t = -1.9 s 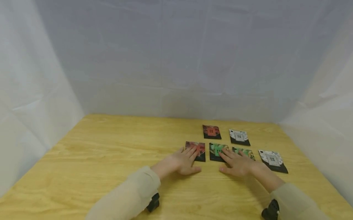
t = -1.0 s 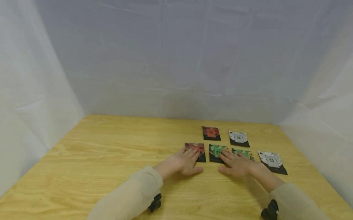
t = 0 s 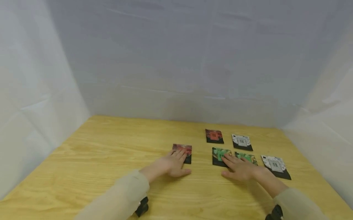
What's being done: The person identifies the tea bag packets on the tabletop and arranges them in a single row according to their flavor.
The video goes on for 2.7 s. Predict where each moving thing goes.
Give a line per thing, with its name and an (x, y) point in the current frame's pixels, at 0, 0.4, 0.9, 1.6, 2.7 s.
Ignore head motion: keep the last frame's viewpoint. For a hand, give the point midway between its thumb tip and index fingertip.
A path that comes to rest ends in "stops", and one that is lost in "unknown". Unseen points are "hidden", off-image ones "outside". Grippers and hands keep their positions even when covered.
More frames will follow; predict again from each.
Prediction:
red tea bag packet: (181, 153) (163, 152) (145, 151) (123, 152) (108, 154)
left hand: (184, 160) (166, 157) (149, 155) (128, 155) (113, 158)

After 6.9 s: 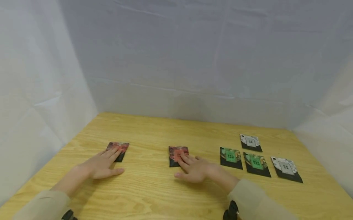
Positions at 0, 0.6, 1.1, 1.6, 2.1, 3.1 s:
red tea bag packet: (179, 156) (165, 157) (154, 157) (145, 155) (142, 154) (142, 155)

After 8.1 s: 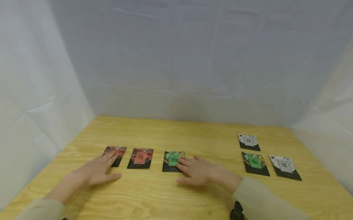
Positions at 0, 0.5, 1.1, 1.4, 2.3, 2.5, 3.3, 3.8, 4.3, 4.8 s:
green tea bag packet: (255, 164) (255, 164) (255, 164) (255, 164) (255, 164) (255, 164) (254, 164) (242, 165) (227, 164) (217, 163)

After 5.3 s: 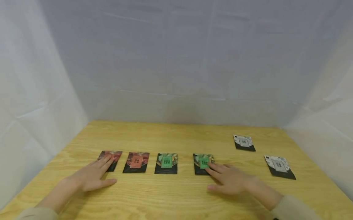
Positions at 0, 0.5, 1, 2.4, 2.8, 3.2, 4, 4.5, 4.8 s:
green tea bag packet: (205, 164) (197, 165) stops
white tea bag packet: (244, 143) (244, 143) (244, 143) (244, 143) (243, 143) (243, 143) (238, 151) (233, 156) (229, 160)
right hand: (201, 174) (193, 174) (190, 174) (230, 146) (232, 145) (234, 147) (230, 156) unknown

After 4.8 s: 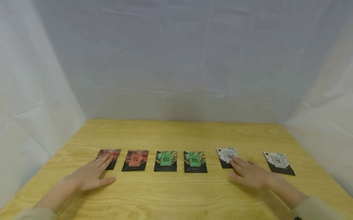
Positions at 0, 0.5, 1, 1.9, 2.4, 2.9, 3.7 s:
right hand: (222, 165) (217, 170) unknown

